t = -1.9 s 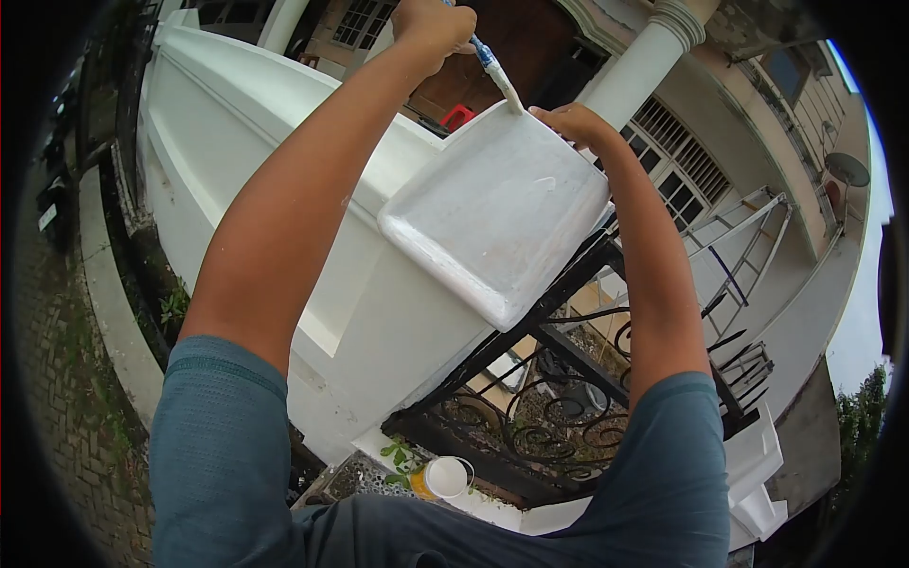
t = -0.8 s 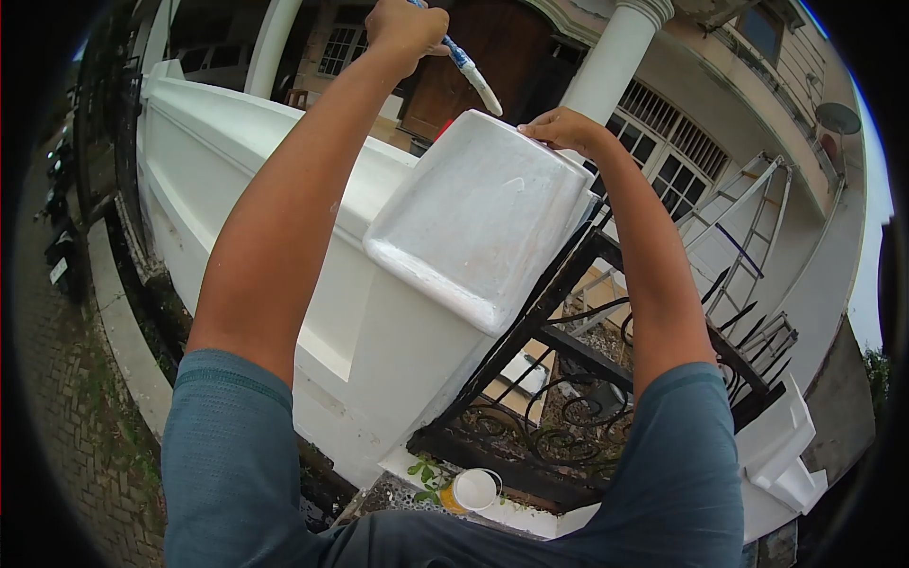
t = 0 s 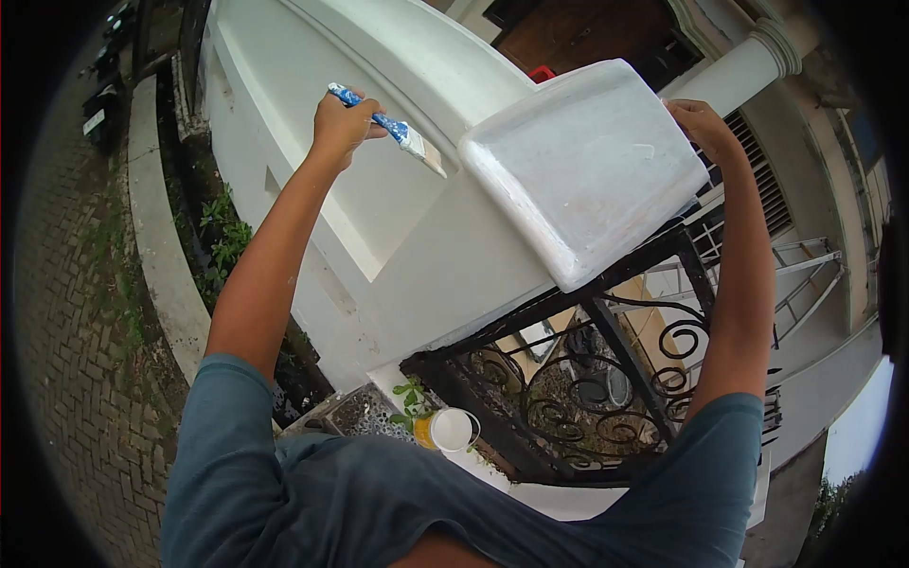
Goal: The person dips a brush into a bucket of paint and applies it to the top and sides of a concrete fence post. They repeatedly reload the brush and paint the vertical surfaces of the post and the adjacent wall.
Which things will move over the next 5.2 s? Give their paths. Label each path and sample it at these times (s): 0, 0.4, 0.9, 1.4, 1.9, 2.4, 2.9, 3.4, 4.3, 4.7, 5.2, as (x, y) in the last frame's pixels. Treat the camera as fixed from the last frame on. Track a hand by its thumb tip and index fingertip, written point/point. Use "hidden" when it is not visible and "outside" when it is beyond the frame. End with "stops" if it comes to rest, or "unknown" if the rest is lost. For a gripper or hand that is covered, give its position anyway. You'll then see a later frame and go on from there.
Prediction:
blue-handled paintbrush: (393, 128) (406, 119) (385, 181) (370, 133) (379, 158) (393, 125) (543, 44) (376, 137) (496, 70) (387, 156) (499, 38)
left hand: (377, 103)/(365, 98) (392, 100)/(374, 93) (362, 167)/(350, 166) (346, 124)/(333, 123) (373, 148)/(356, 144) (376, 110)/(359, 107) (526, 21)/(503, 15) (370, 120)/(357, 110) (478, 48)/(455, 37) (377, 136)/(361, 130) (489, 21)/(468, 8)

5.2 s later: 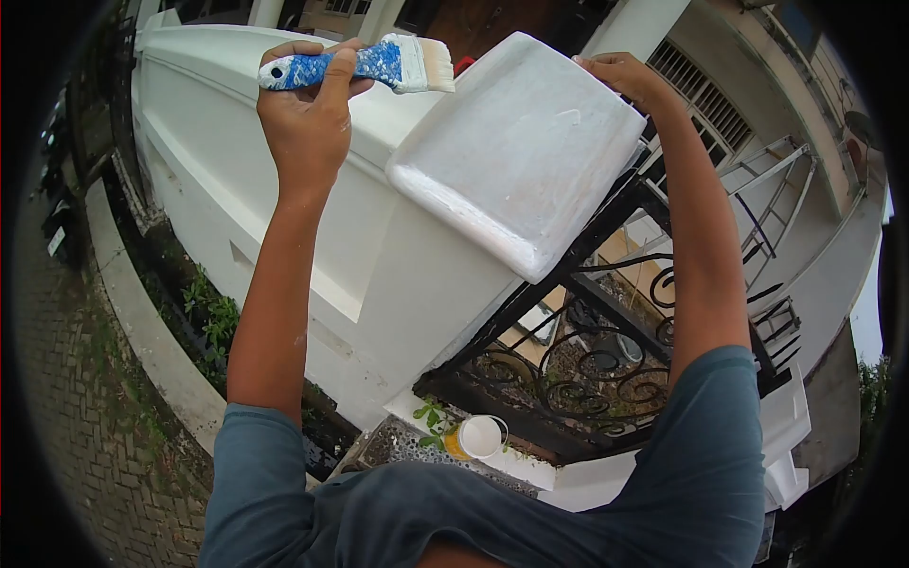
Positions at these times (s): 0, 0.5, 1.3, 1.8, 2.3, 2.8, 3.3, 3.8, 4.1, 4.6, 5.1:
blue-handled paintbrush: (369, 64) (418, 127) (437, 5) (334, 182) (397, 110) (530, 177) (543, 179) (625, 69) (550, 221) (489, 197) (586, 22)
left hand: (352, 52)/(330, 46) (404, 147)/(407, 139) outside (303, 173)/(301, 173) (385, 121)/(375, 110) (490, 226)/(507, 220) (544, 183)/(543, 170) (602, 79)/(604, 72) (497, 262)/(527, 252) (480, 198)/(480, 194) (573, 24)/(573, 18)
right hand: (572, 62)/(581, 78) (571, 62)/(584, 77) (571, 60)/(582, 77) (573, 59)/(583, 76) (570, 62)/(583, 74) (570, 65)/(582, 75) (571, 65)/(580, 77) (588, 73)/(590, 78) (573, 68)/(583, 77) stops

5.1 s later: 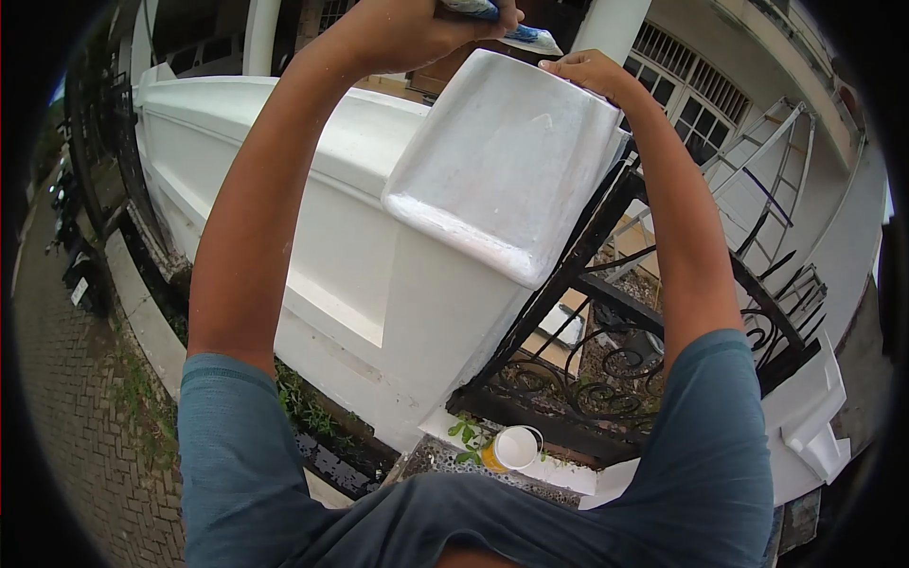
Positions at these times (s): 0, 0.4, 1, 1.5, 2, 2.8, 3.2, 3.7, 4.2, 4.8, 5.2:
blue-handled paintbrush: (514, 28) (431, 191) (333, 277) (394, 296) (476, 313) (467, 414) (517, 426) (496, 401) (520, 420) (530, 419) (537, 445)
left hand: (503, 34)/(501, 28) (396, 227)/(410, 217) (324, 298)/(322, 298) (377, 310)/(372, 309) (492, 353)/(491, 345) (474, 418)/(470, 419) (528, 433)/(520, 428) (513, 428)/(499, 414) (487, 490)/(474, 481) outside (324, 519)/(319, 520)
right hand: (539, 69)/(556, 76) (538, 70)/(555, 75) (543, 66)/(553, 72) (562, 63)/(559, 68) (561, 59)/(561, 64) (699, 285)/(682, 269) (529, 455)/(533, 429) (496, 434)/(501, 416) (529, 425)/(540, 419) (562, 418)/(553, 421) (559, 456)/(552, 453)

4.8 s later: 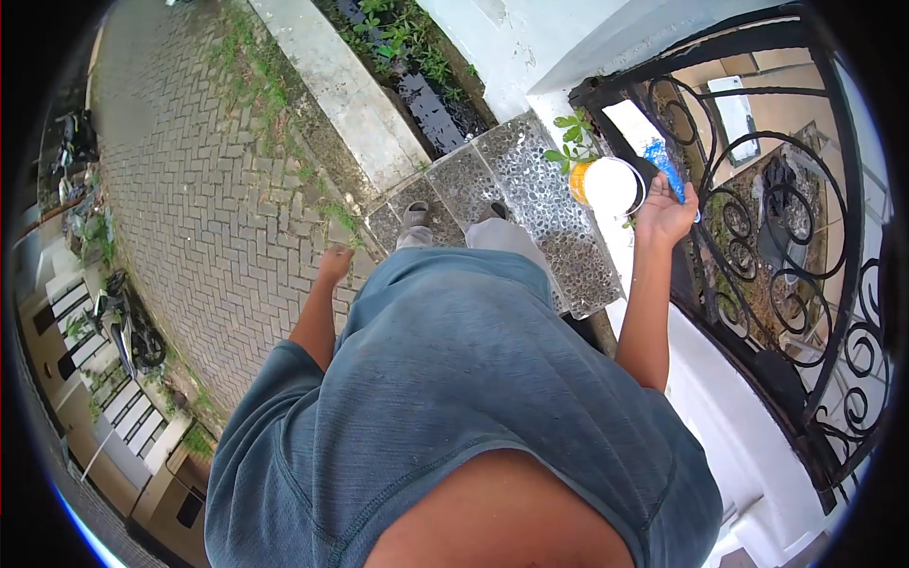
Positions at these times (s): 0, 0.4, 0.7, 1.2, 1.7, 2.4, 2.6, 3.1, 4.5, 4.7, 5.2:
blue-handled paintbrush: (655, 151) (636, 194) (625, 228) (626, 223) (594, 242) (556, 276) (563, 269) (558, 247) (575, 248) (573, 242) (524, 188)
yellow and white paint bucket: (605, 185) (605, 185) (605, 185) (605, 185) (605, 185) (583, 194) (552, 191) (489, 176) (530, 168) stops
left hand: (351, 250)/(345, 252) (355, 148)/(351, 149) (329, 171)/(326, 172) (310, 174)/(306, 178) (608, 170)/(620, 168) (583, 205)/(584, 195) (555, 200)/(555, 192) (506, 186)/(505, 180) (367, 160)/(364, 154) (409, 122)/(409, 115) (345, 104)/(349, 97)
right hand: (691, 188)/(678, 180) (648, 230)/(643, 220) (632, 265)/(629, 258) (635, 232)/(638, 235) (591, 272)/(591, 266) (555, 306)/(555, 300) (566, 299)/(565, 293) (568, 278)/(566, 272) (584, 280)/(583, 273) (576, 273)/(575, 266) (518, 211)/(520, 209)

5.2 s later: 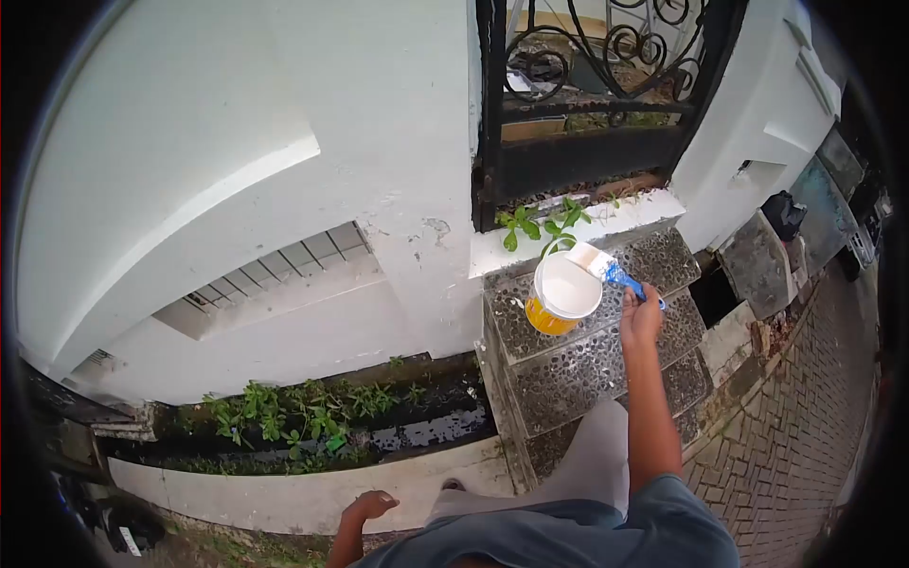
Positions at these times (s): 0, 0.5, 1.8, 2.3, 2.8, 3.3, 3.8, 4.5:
blue-handled paintbrush: (615, 274) (579, 287) (568, 279) (600, 290) (599, 305) (601, 305) (616, 306) (609, 310)
left hand: (398, 505)/(389, 497) (253, 236)/(243, 208) outside/(235, 13) outside/(254, 11) outside/(252, 8) outside/(254, 9) outside/(249, 16) outside/(247, 14)
right hand: (646, 283)/(641, 282) (611, 311)/(605, 309) (568, 269)/(574, 265) (622, 291)/(620, 291) (623, 313)/(619, 315) (627, 314)/(623, 316) (634, 299)/(634, 304) (632, 314)/(631, 316)

